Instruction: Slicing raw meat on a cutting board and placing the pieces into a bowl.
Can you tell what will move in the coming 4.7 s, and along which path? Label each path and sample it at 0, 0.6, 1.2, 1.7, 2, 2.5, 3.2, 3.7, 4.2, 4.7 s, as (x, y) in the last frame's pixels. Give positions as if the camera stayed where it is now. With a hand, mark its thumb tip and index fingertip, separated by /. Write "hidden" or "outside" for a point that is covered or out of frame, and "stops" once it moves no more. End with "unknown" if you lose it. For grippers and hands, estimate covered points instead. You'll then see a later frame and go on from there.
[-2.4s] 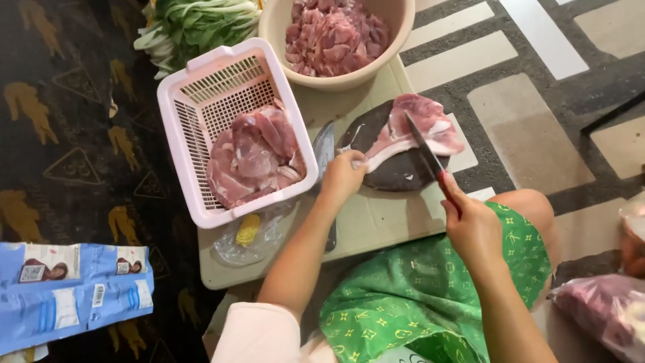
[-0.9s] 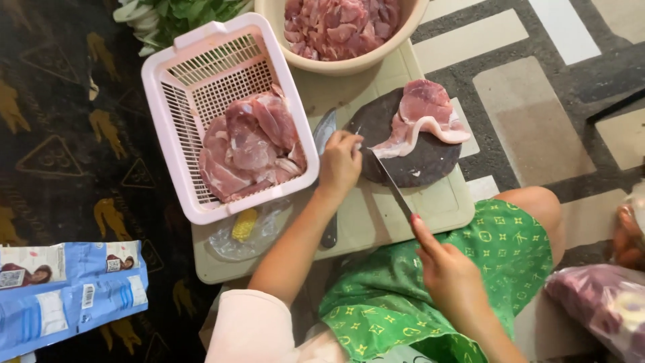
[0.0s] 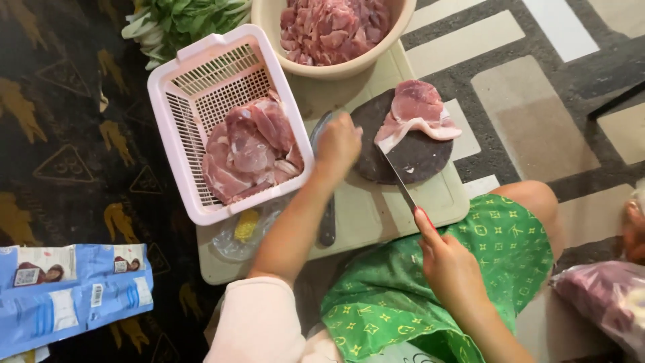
red-handled kitchen knife: (407, 194) (446, 191) (397, 171) (391, 169) (411, 172) (393, 140) (435, 188) (463, 186) stops
pork slab with fat rind: (416, 112) (416, 114) (414, 114) (414, 114) (415, 112) (417, 115) (417, 115) (417, 115) (420, 113) (439, 94)
small fatty pork bits: hidden hidden hidden (365, 144) (371, 144) (381, 144) (369, 134) hidden hidden hidden
left hand: (360, 130)/(347, 127) (382, 154)/(382, 148) (373, 152)/(373, 149) (365, 147)/(363, 143) (375, 140)/(376, 130) (382, 148)/(381, 140) (377, 134)/(372, 132) outside (423, 129)/(392, 117) (425, 81)/(413, 86)
right hand: (423, 247)/(417, 212) (457, 243)/(462, 209) (416, 217)/(407, 192) (406, 212)/(395, 182) (429, 227)/(426, 194) (409, 181)/(401, 155) (437, 235)/(450, 206) (451, 234)/(473, 211) stops

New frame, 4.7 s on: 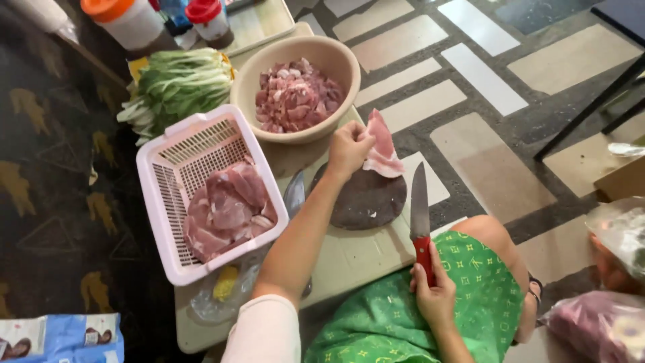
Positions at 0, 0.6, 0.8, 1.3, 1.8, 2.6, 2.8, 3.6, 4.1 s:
red-handled kitchen knife: (420, 223) (419, 222) (420, 224) (393, 217) (378, 206) (355, 219) (357, 217) (348, 220) (344, 243)
pork slab with fat rind: (381, 147) (363, 182) (360, 184) (363, 183) (363, 179) (367, 177) (366, 177) (362, 177) (361, 178)
left hand: (369, 139)/(359, 143) (367, 137)/(369, 139) (351, 147)/(346, 158) (337, 189)/(334, 182) (332, 196)/(330, 189) (330, 197)/(331, 191) (330, 197)/(331, 191) (326, 195)/(327, 192) (325, 189)/(326, 188)
right hand: (417, 267)/(433, 244) (417, 268)/(432, 243) (419, 269)/(434, 245) (403, 261)/(408, 234) (394, 244)/(387, 222) (375, 254)/(372, 232) (378, 251)/(375, 231) (364, 242)/(360, 222) (362, 266)/(357, 246)

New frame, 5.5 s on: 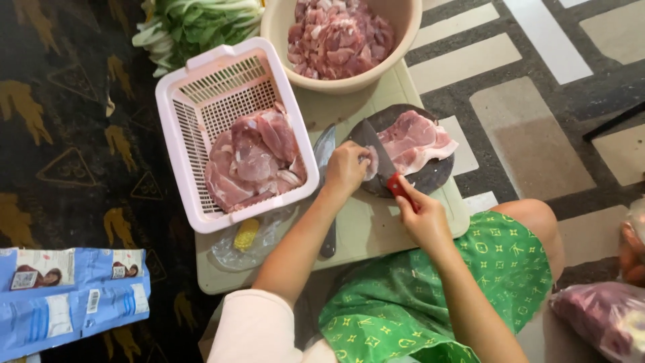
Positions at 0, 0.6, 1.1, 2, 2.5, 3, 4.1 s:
red-handled kitchen knife: (386, 168) (364, 217) (432, 228) (411, 211) (391, 187) (382, 183) (447, 228)
small pork chunk: (369, 162) (368, 165) (348, 48) hidden hidden hidden hidden
left hand: (368, 162)/(369, 155) (378, 171)/(371, 156) (356, 57)/(347, 41) (370, 178)/(368, 176) (365, 181)/(365, 175) (365, 178)/(365, 173) (371, 98)/(365, 94)
right hand: (397, 200)/(398, 177) (374, 241)/(369, 218) (461, 274)/(455, 240) (433, 257)/(430, 228) (405, 223)/(405, 199) (396, 219)/(396, 197) (474, 277)/(472, 245)

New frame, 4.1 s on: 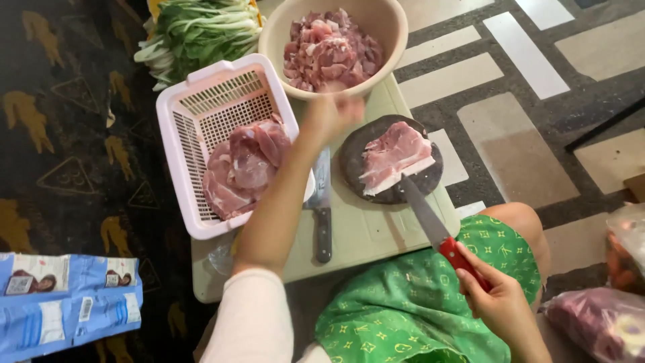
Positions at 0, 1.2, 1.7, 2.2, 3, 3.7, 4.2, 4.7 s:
red-handled kitchen knife: (434, 228) (455, 196) (418, 184) (394, 156) (375, 134) (411, 178) (426, 185) (411, 193)
pork slab with fat rind: (396, 156) (401, 139) (395, 144) (399, 141) (400, 139) stops
left hand: (359, 107)/(354, 103) (385, 129)/(383, 132) (367, 148)/(360, 126) (364, 163)/(365, 161) (373, 159)/(366, 152) (375, 167)/(371, 149) (359, 175)/(355, 161) (369, 172)/(359, 158)
right hand: (461, 273)/(458, 244) (469, 248)/(471, 219) (436, 232)/(431, 205) (419, 189)/(410, 167) (397, 169)/(388, 146) (424, 222)/(426, 196) (439, 229)/(447, 202) (427, 236)/(428, 210)

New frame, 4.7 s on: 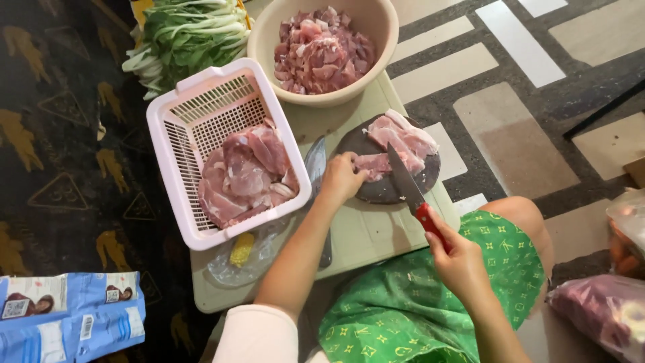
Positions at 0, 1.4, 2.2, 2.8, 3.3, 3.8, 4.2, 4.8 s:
red-handled kitchen knife: (411, 194) (372, 174) (391, 210) (439, 203) (440, 206) (417, 212) (405, 198) (384, 181)
lean pork strip: (374, 165) (377, 165) (376, 166) (376, 166) (395, 160) (372, 179) (374, 167) (383, 162)
left hand: (368, 173)/(357, 159) (356, 169)/(357, 166) (338, 134)/(341, 135) (349, 102)/(329, 72) (386, 167)/(378, 155) (352, 171)/(363, 162) (354, 176)/(358, 171) (363, 175)/(365, 171)
right hand: (430, 237)/(429, 211) (390, 209)/(384, 182) (419, 256)/(410, 224) (457, 251)/(461, 220) (456, 256)/(464, 227) (432, 261)/(438, 228) (422, 245)/(420, 218) (402, 213)/(402, 191)

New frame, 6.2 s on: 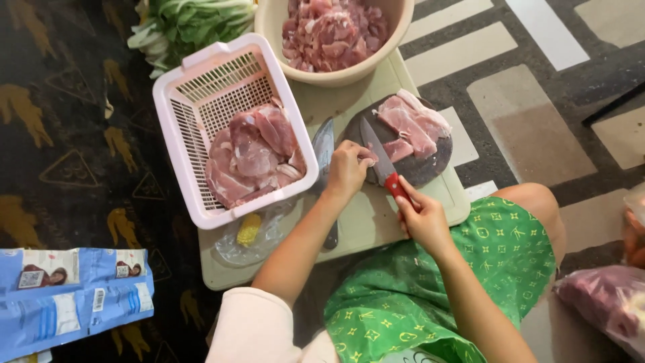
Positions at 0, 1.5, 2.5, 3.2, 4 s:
red-handled kitchen knife: (384, 167) (421, 191) (405, 182) (392, 160) (386, 170)
small lean pork piece: (369, 159) (319, 24) hidden hidden hidden
left hand: (373, 162)/(372, 157) (331, 46)/(338, 25) (381, 158)/(383, 153) (383, 170)/(381, 159) (383, 165)/(380, 159)
right hand: (398, 200)/(399, 178) (435, 235)/(439, 207) (418, 225)/(423, 202) (404, 195)/(406, 173) (395, 203)/(397, 180)

